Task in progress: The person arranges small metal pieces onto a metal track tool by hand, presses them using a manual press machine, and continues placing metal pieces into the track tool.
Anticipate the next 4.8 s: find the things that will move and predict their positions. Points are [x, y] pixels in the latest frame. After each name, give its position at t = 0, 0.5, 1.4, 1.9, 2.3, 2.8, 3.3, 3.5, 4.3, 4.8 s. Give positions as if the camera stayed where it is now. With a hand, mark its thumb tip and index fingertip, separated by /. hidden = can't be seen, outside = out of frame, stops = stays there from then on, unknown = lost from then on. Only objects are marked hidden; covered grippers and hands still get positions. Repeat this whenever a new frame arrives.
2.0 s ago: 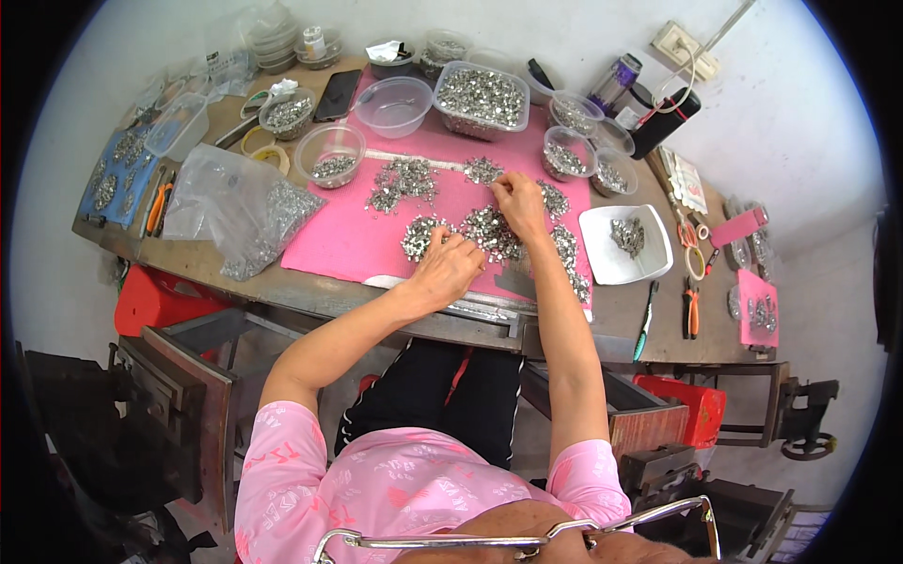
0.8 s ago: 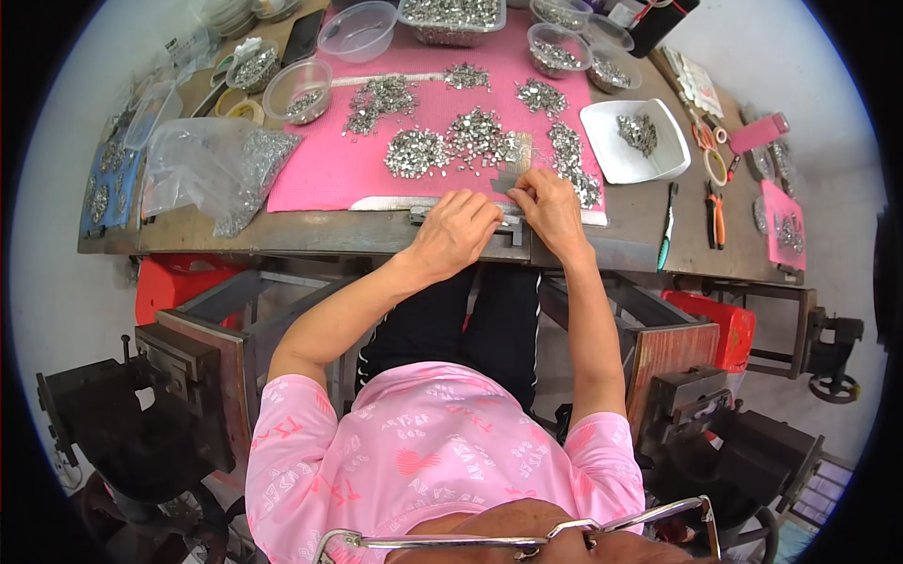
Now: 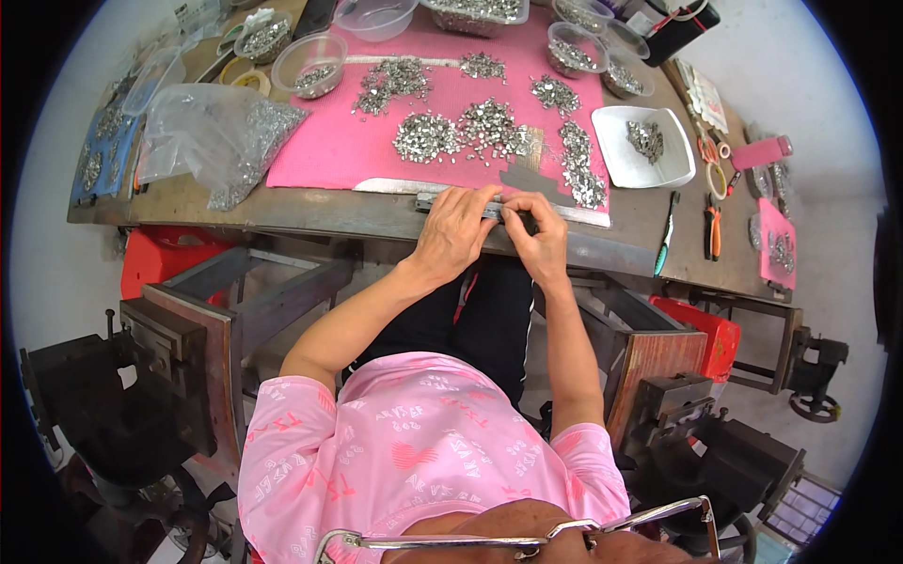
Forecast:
left hand: [488, 221]/[494, 189] [485, 225]/[495, 196] [448, 69]/[451, 64] [459, 79]/[458, 76] [463, 79]/[460, 77] [477, 192]/[476, 189] [481, 200]/[481, 196] [484, 203]/[483, 199] [487, 212]/[489, 202] [486, 216]/[490, 195]
right hand: [506, 212]/[510, 206] [503, 222]/[503, 213] [508, 221]/[511, 211] [510, 220]/[512, 212] [511, 214]/[514, 209] [547, 176]/[547, 170] [537, 175]/[544, 173] [532, 173]/[543, 172] [524, 206]/[525, 203] [511, 209]/[512, 206]

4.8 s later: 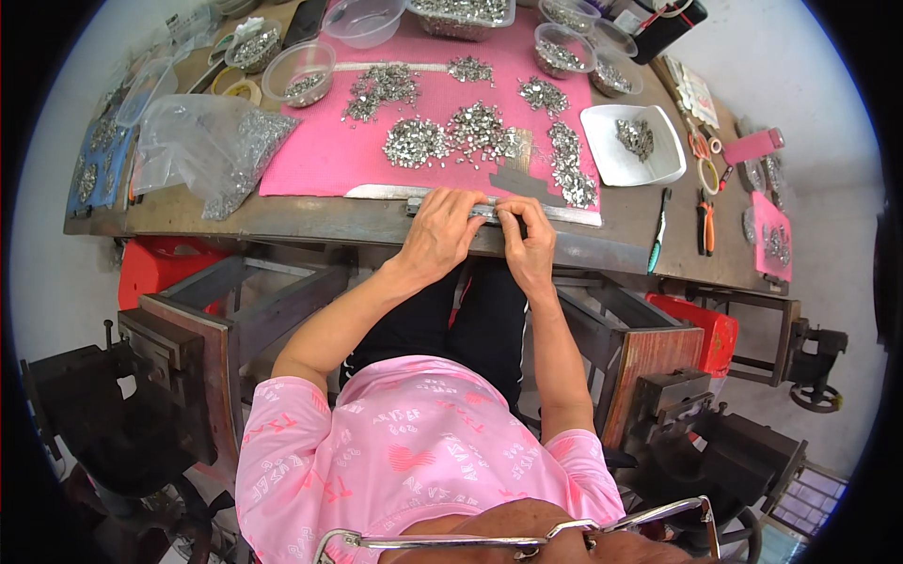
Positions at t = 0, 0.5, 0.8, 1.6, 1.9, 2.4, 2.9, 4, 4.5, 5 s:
left hand: [477, 219]/[481, 199] [478, 219]/[481, 202] [502, 168]/[505, 159] [482, 163]/[484, 157] [461, 191]/[457, 186] [471, 206]/[469, 200] [482, 210]/[480, 206] [378, 111]/[379, 94] [368, 100]/[368, 95] [362, 101]/[365, 96]
right hand: [502, 212]/[503, 209] [522, 204]/[520, 194] [531, 174]/[532, 168] [523, 181]/[527, 178] [499, 213]/[503, 210] [495, 215]/[498, 212] [513, 208]/[511, 202] [433, 156]/[432, 149] [436, 149]/[438, 147] [443, 152]/[449, 151]

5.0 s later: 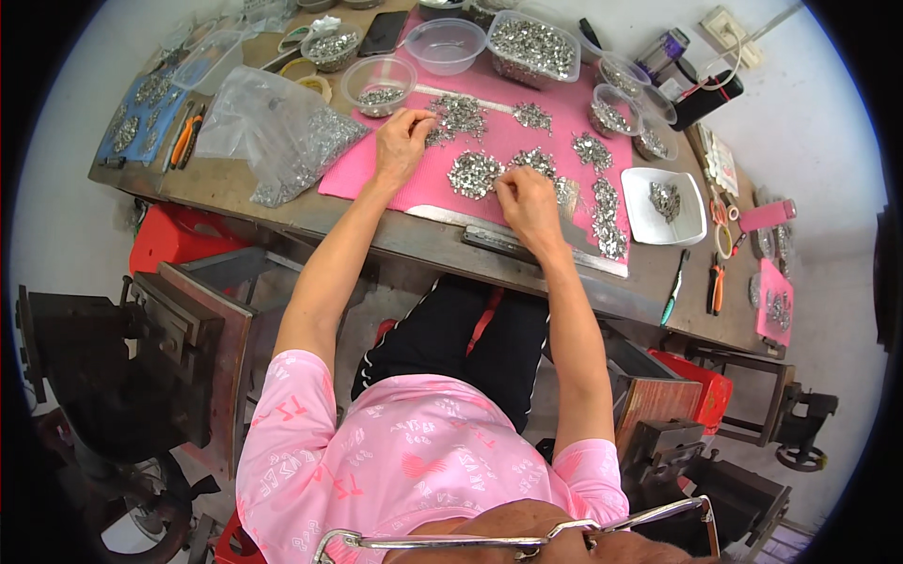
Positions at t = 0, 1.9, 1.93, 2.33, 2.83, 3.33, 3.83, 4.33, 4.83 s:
left hand: [431, 124]/[433, 119] [462, 209]/[463, 205] [460, 209]/[460, 203] [468, 212]/[466, 207] [484, 236]/[483, 230] [486, 245]/[488, 238] [493, 209]/[490, 203] [491, 208]/[487, 200] [489, 215]/[483, 206]
right hand: [499, 188]/[503, 188] [499, 243]/[503, 237] [499, 243]/[503, 237] [504, 215]/[509, 211] [515, 219]/[518, 215] [521, 225]/[524, 222] [503, 243]/[508, 239] [505, 246]/[507, 238] [522, 215]/[521, 210]

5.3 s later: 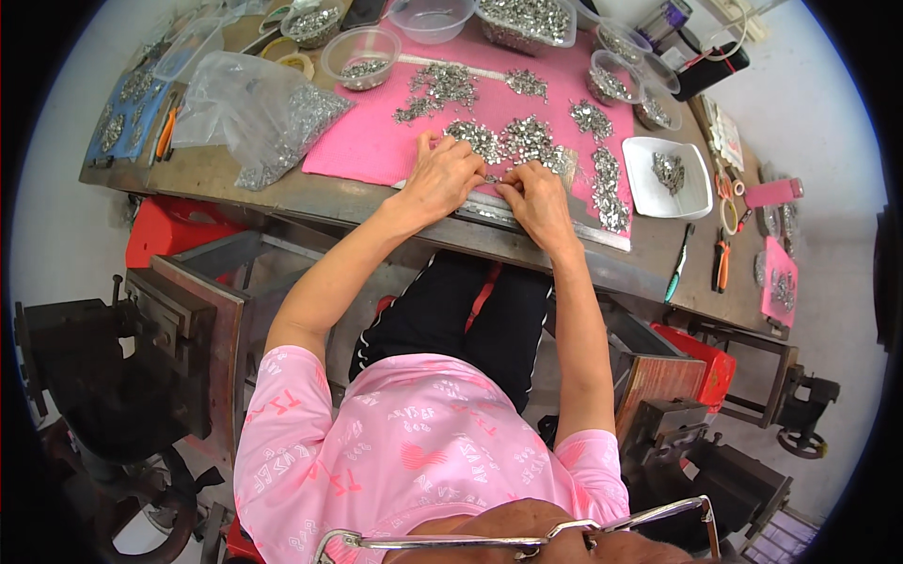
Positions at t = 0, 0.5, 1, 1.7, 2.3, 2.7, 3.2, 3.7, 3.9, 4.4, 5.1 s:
left hand: [480, 177]/[478, 173] [492, 213]/[491, 208] [491, 219]/[493, 212] [455, 171]/[458, 166] [457, 171]/[461, 166] [459, 172]/[457, 165] [469, 169]/[463, 164] [464, 182]/[465, 178] [463, 179]/[465, 172] [503, 214]/[502, 208] [510, 226]/[512, 220]
right hand: [502, 188]/[511, 184] [511, 216]/[513, 211] [508, 221]/[510, 216] [493, 183]/[494, 178] [496, 186]/[495, 178] [493, 181]/[494, 178] [518, 221]/[520, 216] [517, 208]/[518, 203] [499, 184]/[510, 184] [527, 186]/[534, 186] [513, 191]/[514, 185]

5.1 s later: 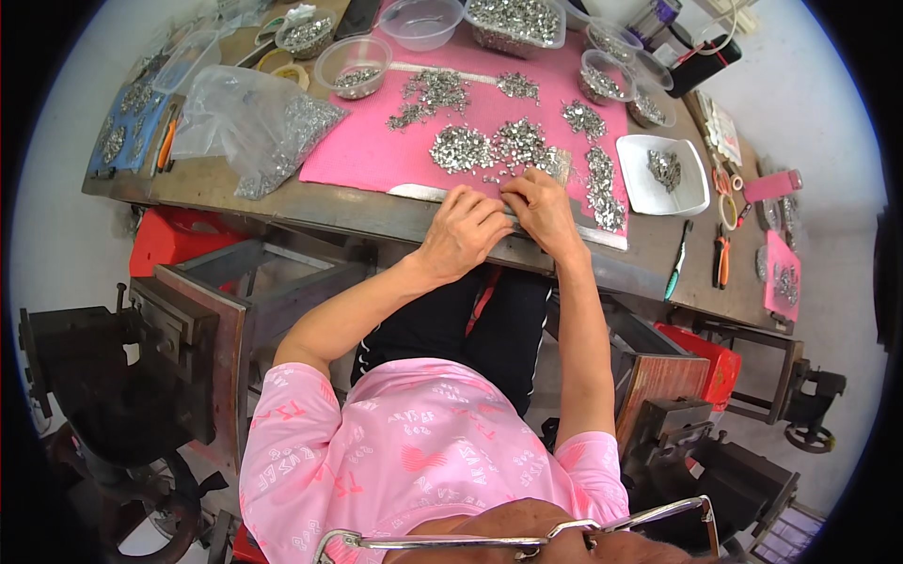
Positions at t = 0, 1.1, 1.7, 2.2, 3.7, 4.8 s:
left hand: [504, 228]/[506, 222] [482, 182]/[480, 177] [481, 187]/[482, 183] [477, 180]/[477, 172] [501, 171]/[500, 165] [460, 225]/[454, 192]
right hand: [507, 193]/[508, 187] [518, 225]/[522, 222] [521, 228]/[520, 222] [505, 181]/[508, 177] [532, 199]/[533, 194] [546, 255]/[558, 223]

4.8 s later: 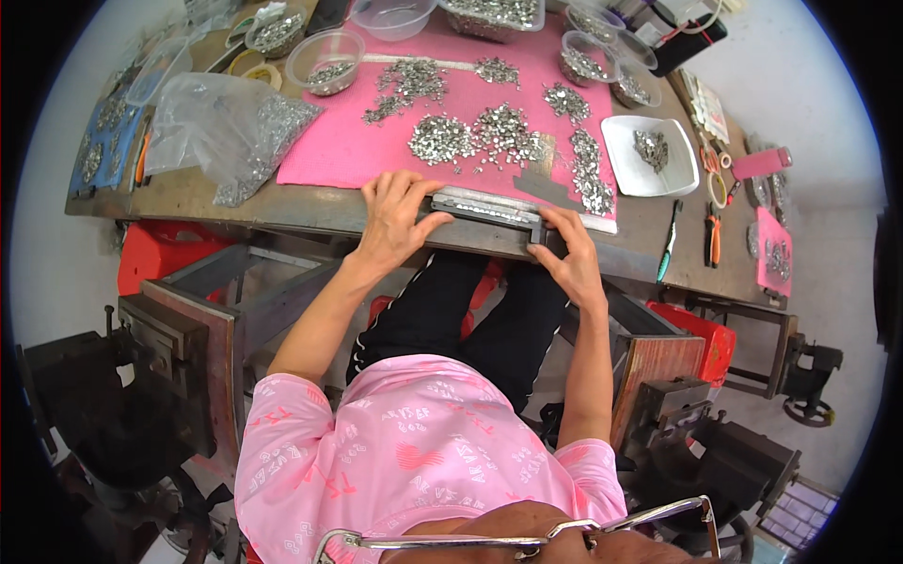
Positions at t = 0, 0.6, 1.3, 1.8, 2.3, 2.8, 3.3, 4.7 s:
dark metal track tool: [487, 214] [645, 337] [665, 411] [670, 420] [672, 420] [674, 419] [675, 413] [566, 274]
large dark press handwheel: hidden [691, 552] [691, 552] [675, 563] [678, 562] [678, 563] [683, 558] [704, 557]
left hand: [447, 219]/[439, 185] [623, 303]/[639, 291] [679, 403]/[689, 397] [636, 436]/[678, 407] unknown
right hand: [536, 245]/[548, 212] [633, 383]/[659, 375] [647, 460]/[659, 468] outside outside outside outside [599, 297]/[605, 278]

